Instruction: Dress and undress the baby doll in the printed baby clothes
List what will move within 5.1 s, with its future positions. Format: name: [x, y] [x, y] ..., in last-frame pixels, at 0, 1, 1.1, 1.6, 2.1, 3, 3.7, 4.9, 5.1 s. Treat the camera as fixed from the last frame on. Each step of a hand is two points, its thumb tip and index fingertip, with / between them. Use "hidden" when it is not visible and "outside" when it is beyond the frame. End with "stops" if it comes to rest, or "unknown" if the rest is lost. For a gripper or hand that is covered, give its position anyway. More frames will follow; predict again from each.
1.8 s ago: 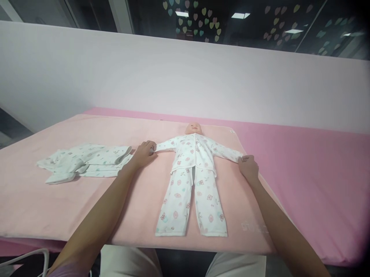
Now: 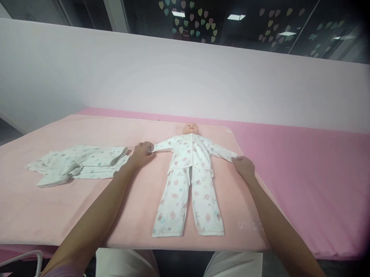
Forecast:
left hand: [153, 154]/[151, 151] [190, 144]/[187, 148] [190, 144]/[186, 149] [191, 147]/[191, 150] [192, 142]/[186, 145] [192, 137]/[187, 141] [191, 135]/[189, 137] stops
right hand: [234, 159]/[236, 160] [195, 150]/[198, 151] [193, 148]/[198, 152] [195, 148]/[196, 152] [197, 141]/[197, 143] [197, 134]/[196, 140] [191, 133]/[194, 137] stops

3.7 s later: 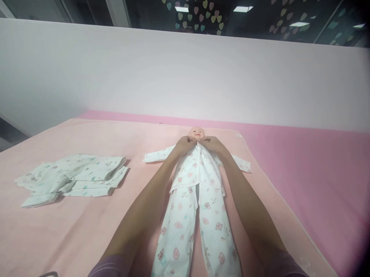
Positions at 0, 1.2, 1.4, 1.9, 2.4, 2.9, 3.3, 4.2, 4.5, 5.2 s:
printed baby shirt: [198, 165] [198, 165] [198, 164] [198, 164] [198, 165] [198, 162] [197, 161] [201, 173] stops
printed baby pants: [197, 227] [197, 227] [197, 227] [197, 227] [197, 227] [197, 227] [197, 227] [198, 234] [200, 250] [204, 274]
left hand: [197, 142]/[195, 145] [198, 142]/[197, 145] [199, 142]/[198, 144] [198, 142]/[197, 144] [197, 143]/[195, 144] [194, 182]/[191, 183] [148, 171]/[147, 171] [191, 193]/[185, 180] [192, 221]/[184, 197] [187, 276]/[181, 230]
right hand: [198, 141]/[200, 144] [199, 143]/[200, 144] [199, 143]/[200, 144] [200, 142]/[202, 145] [203, 143]/[204, 144] [208, 182]/[209, 180] [249, 176]/[250, 175] [208, 196]/[214, 182] [209, 218]/[214, 195] outside/[219, 227]

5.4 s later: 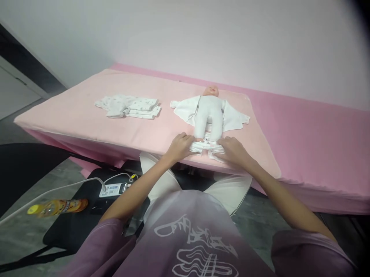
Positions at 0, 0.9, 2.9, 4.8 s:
printed baby pants: [206, 147] [216, 189] [235, 160] [117, 128]
left hand: [197, 149]/[192, 144] [205, 194]/[198, 179] [229, 163]/[233, 153] unknown
right hand: [214, 152]/[216, 146] [232, 181]/[233, 176] unknown

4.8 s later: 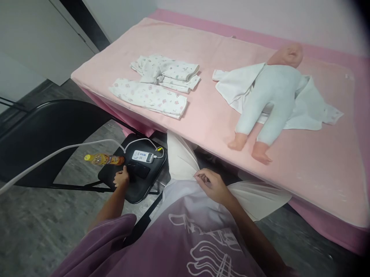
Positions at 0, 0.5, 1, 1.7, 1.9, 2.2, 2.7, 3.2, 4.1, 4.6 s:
right hand: [198, 179]/[196, 179] [223, 181]/[220, 179] [254, 200]/[254, 196] [255, 201]/[254, 197] [255, 201]/[254, 197] [255, 201]/[254, 198] [255, 200]/[254, 197] [256, 200]/[254, 197] [261, 205]/[256, 205] [257, 77]/[258, 72]

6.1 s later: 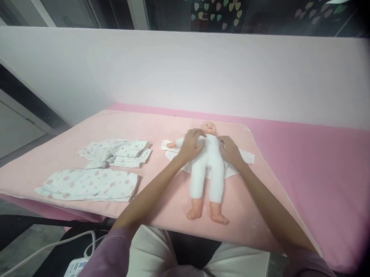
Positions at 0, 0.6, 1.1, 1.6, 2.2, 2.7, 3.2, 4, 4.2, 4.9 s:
baby doll with white body: [209, 158] [206, 155] [201, 155] [204, 155] [265, 159] [323, 170] [327, 176] stops
left hand: [203, 141]/[205, 137] [221, 148]/[221, 141] [214, 141]/[212, 132] [182, 147]/[179, 142] [232, 143]/[225, 141] [289, 151]/[279, 148] [238, 171]/[238, 164] [173, 155]/[163, 152] [174, 150]/[172, 154] [176, 147]/[174, 143]
right hand: [220, 144]/[216, 138] [231, 155]/[230, 147] [231, 157]/[233, 148] [227, 152]/[231, 147] [293, 147]/[297, 151] [345, 166]/[352, 170] [342, 184]/[343, 172] [242, 169]/[247, 172] [245, 164]/[247, 166] [232, 156]/[232, 150]

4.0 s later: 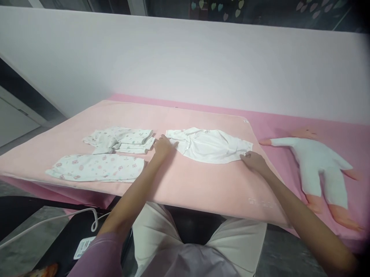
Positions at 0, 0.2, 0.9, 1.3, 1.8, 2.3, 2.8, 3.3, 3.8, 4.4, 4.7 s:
left hand: [176, 142]/[167, 140] [177, 138]/[175, 141] [179, 135]/[177, 131] [181, 123]/[178, 123] [175, 122]/[172, 120] [189, 150]/[180, 153] [198, 139]/[200, 136] [205, 138]/[208, 132] [202, 135]/[204, 130] [205, 140]/[205, 131] [201, 152]/[203, 142]
right hand: [241, 156]/[245, 158] [244, 150]/[246, 152] [232, 143]/[232, 138] [227, 129]/[234, 132] [247, 132]/[250, 133] [225, 157]/[234, 160] [224, 143]/[224, 139] [207, 148]/[206, 137] [203, 158]/[196, 157] [203, 167]/[196, 156] [211, 165]/[205, 154]

